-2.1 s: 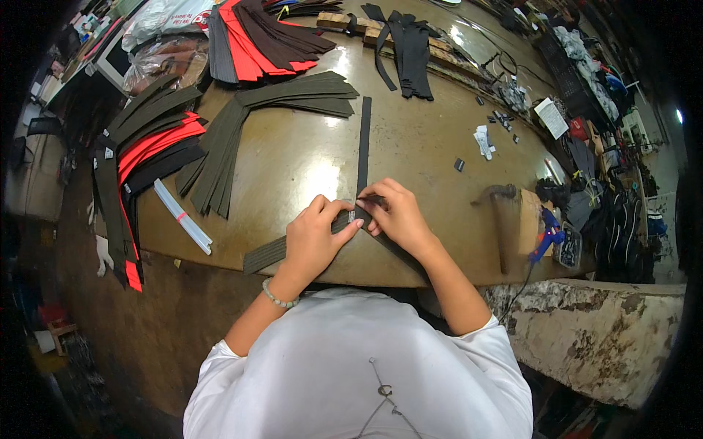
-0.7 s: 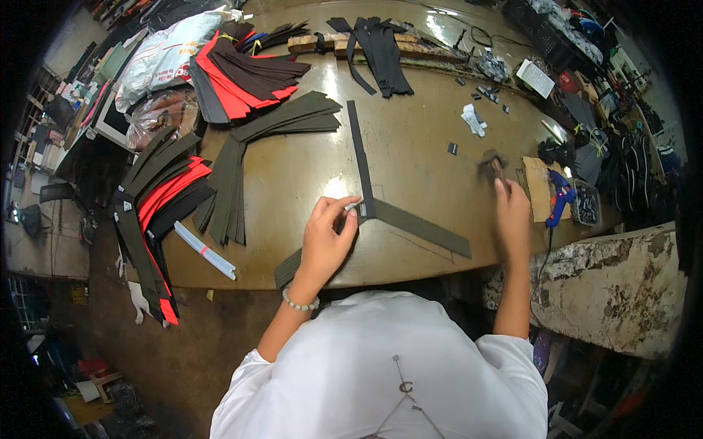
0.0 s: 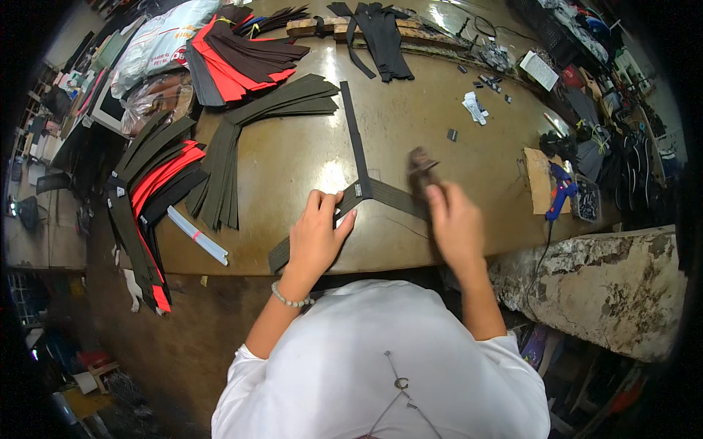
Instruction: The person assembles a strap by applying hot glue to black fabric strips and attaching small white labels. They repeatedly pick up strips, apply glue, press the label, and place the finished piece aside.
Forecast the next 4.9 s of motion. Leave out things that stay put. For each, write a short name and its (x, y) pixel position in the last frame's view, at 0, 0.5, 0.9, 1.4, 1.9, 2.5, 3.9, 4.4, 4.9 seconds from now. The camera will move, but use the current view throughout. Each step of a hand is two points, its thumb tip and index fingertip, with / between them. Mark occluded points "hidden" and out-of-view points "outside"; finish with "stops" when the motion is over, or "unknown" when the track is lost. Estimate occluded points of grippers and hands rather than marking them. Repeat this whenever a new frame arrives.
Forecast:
claw hammer with wooden handle: (429, 184) (496, 175) stops
blue hot glue gun: (561, 189) (561, 189) (561, 189) (561, 189) (561, 189) (563, 186) (493, 158) (563, 194) (563, 194)
olive V-shaped strap with attached black strip: (365, 190) (381, 162) (376, 192) (357, 182) (366, 188) stops
small white printed label: hidden hidden hidden hidden hidden hidden hidden (359, 222) (381, 212)
left hand: (351, 213)/(339, 201) (371, 199)/(372, 194) (367, 190)/(360, 187) (351, 186)/(347, 176) (355, 191)/(362, 177) (349, 197)/(347, 186) (347, 198)/(343, 184) (323, 180)/(363, 167) (360, 217)/(362, 209)
right hand: (428, 198)/(439, 194) (379, 169)/(375, 172) (372, 177)/(369, 175) (367, 181)/(359, 159) (378, 224)/(370, 212) (560, 187)/(571, 190) (501, 173)/(505, 167) (441, 220)/(443, 198) (400, 204)/(386, 194)

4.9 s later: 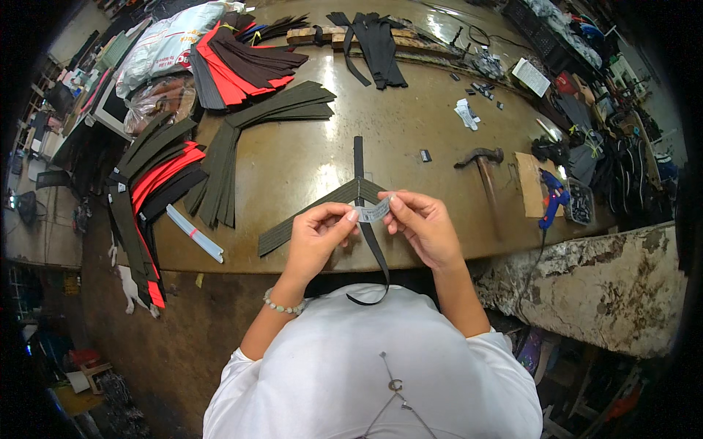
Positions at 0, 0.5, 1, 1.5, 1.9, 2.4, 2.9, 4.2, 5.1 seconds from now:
claw hammer with wooden handle: (485, 179) (485, 179) (485, 179) (485, 179) (485, 179) (485, 179) (485, 179) (485, 179) (379, 197)
small white printed label: (372, 212) (368, 223) (366, 206) (365, 205) (361, 187) (363, 186) (362, 186) (366, 191) (366, 191)
left hand: (352, 217)/(355, 210) (366, 218)/(369, 206) (349, 207)/(352, 195) (357, 212)/(356, 209) (357, 188)/(346, 190) (354, 184)/(339, 177) (352, 212)/(343, 197) (364, 194)/(361, 176) (338, 184)/(336, 176)
right hand: (391, 204)/(378, 195) (379, 209)/(363, 200) (377, 209)/(367, 210) (371, 213)/(367, 208) (364, 190)/(373, 196) (362, 190)/(377, 197) (361, 190)/(375, 196) (385, 125)/(388, 115) (387, 203)/(400, 210)

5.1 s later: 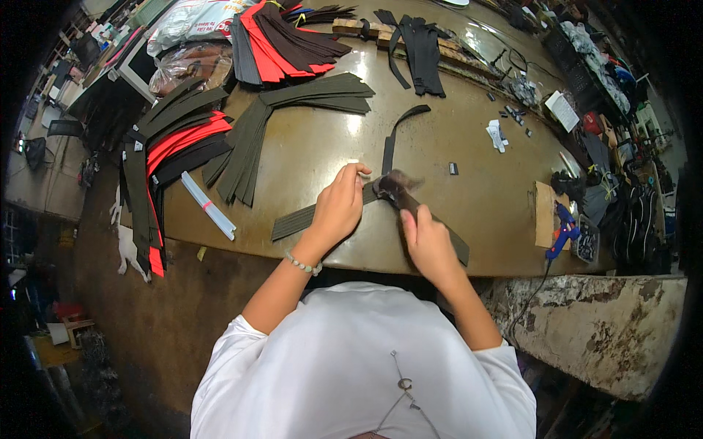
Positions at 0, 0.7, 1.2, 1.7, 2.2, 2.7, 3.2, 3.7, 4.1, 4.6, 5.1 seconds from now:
claw hammer with wooden handle: (404, 201) (504, 198) (509, 198) (514, 200) (509, 201) stops
olive V-shaped strap with attached black strip: (381, 189) (380, 191) (409, 185) (137, 128) (150, 125) stops
small white printed label: (393, 193) (393, 193) (422, 195) (142, 115) hidden hidden hidden hidden hidden hidden hidden
narrow black fabric strip: hidden hidden hidden hidden hidden (399, 66) (399, 180) (377, 182) (376, 169) stops
left hand: (364, 181)/(363, 172) (370, 198)/(362, 183) (402, 176)/(403, 167) (129, 130)/(127, 127) (275, 69)/(276, 62) (404, 66)/(393, 72) (377, 241)/(370, 240) (366, 269)/(367, 252) (364, 271)/(362, 261) (361, 270)/(358, 267) (362, 271)/(361, 260)
right hand: (410, 208)/(420, 217) (503, 210)/(513, 214) (506, 207)/(518, 212) (509, 206)/(519, 218) (507, 208)/(518, 215) (505, 207)/(516, 209) (392, 169)/(385, 173) (373, 99)/(376, 99) (370, 142)/(386, 110) (562, 234)/(582, 243) (569, 218)/(581, 230)

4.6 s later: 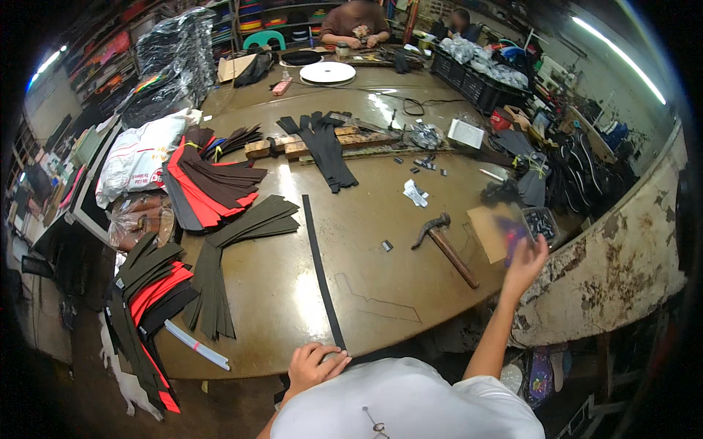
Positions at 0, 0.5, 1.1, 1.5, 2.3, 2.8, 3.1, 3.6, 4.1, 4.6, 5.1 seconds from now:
blue hot glue gun: (514, 235) (518, 224) (519, 229) (513, 221) (363, 277) (352, 260) (430, 204) (513, 227) stops
olive V-shaped strap: hidden hidden hidden hidden hidden hidden hidden hidden (206, 239) (194, 230) (302, 249)
left hand: (346, 358)/(342, 357) (347, 358)/(341, 351) (349, 357)/(341, 354) (348, 357)/(343, 355) (351, 357)/(344, 355) (349, 358)/(344, 357) (349, 358)/(344, 355) (264, 298)/(260, 296) (206, 246)/(197, 247) (189, 232)/(185, 230) (286, 260)/(283, 247)
right hand: (508, 241)/(532, 235) (512, 220)/(529, 220) (511, 226)/(527, 226) (504, 220)/(520, 214) (365, 287)/(367, 262) (356, 274)/(357, 251) (435, 221)/(444, 207) (499, 242)/(508, 260) (467, 244)/(471, 247) (415, 229)/(424, 218) (311, 259)/(313, 246)

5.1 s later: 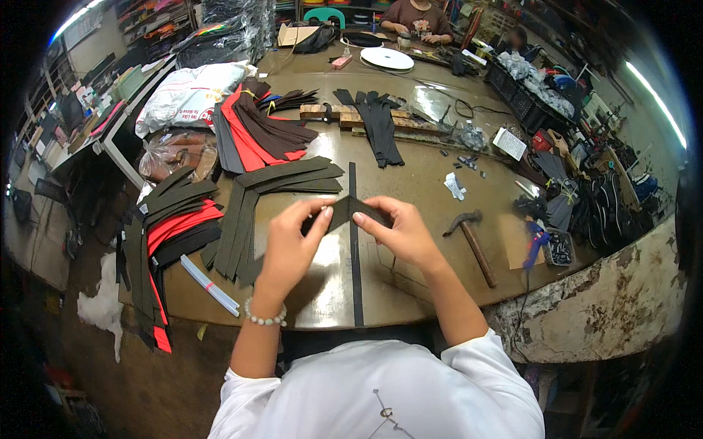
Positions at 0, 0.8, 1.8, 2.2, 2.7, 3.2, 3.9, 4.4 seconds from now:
blue hot glue gun: (537, 241) (537, 241) (537, 241) (537, 241) (531, 230) (393, 239) (479, 224) (538, 251)
olive V-shaped strap: (348, 206) (355, 227) (355, 257) (353, 258) (360, 262) stops
left hand: (332, 212)/(331, 199) (359, 332)/(362, 323) (362, 330)/(361, 323) (346, 277)/(348, 267) (348, 277)/(355, 266) (351, 276)/(349, 262) (344, 272)/(344, 261) (341, 273)/(342, 265)
right hand: (355, 217)/(357, 207) (367, 234)/(366, 221) (363, 260)/(363, 248) (368, 268)/(370, 244) (517, 230)/(530, 229) (391, 250)/(405, 235) (486, 226)/(484, 224) (487, 245)/(489, 250)

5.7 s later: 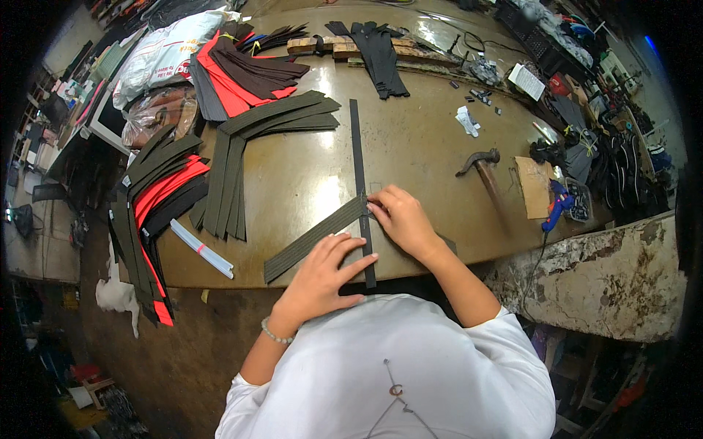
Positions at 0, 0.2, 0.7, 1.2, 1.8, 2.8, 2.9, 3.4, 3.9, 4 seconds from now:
claw hammer with wooden handle: (487, 180) (487, 180) (487, 180) (487, 180) (487, 180) (387, 209) (389, 197) (470, 173) (496, 181) (496, 181)
narrow black fabric strip: (361, 193) (362, 193) (361, 195) (361, 186) (360, 184) (358, 166) (358, 166) (358, 166) (370, 141) (371, 145)
olive V-shaped strap: (362, 205) (363, 205) (361, 206) (361, 206) (361, 204) (359, 208) (359, 207) (361, 207) (361, 164) (366, 180)
left hand: (364, 289)/(375, 254) (370, 277)/(378, 235) (354, 224)/(354, 214) (360, 215)/(350, 202) (363, 212)/(360, 195) (332, 227)/(332, 214) (333, 227)/(332, 214) (353, 223)/(342, 211) (363, 184)/(372, 192) (379, 214)/(374, 216)
right hand: (371, 206)/(372, 198) (372, 205)/(372, 193) (369, 210)/(370, 192) (357, 185)/(363, 183) (390, 207)/(372, 194) (390, 219)/(401, 216) (383, 221)/(396, 219) (465, 187)/(474, 186) (359, 164)/(354, 176) (357, 179)/(363, 187)

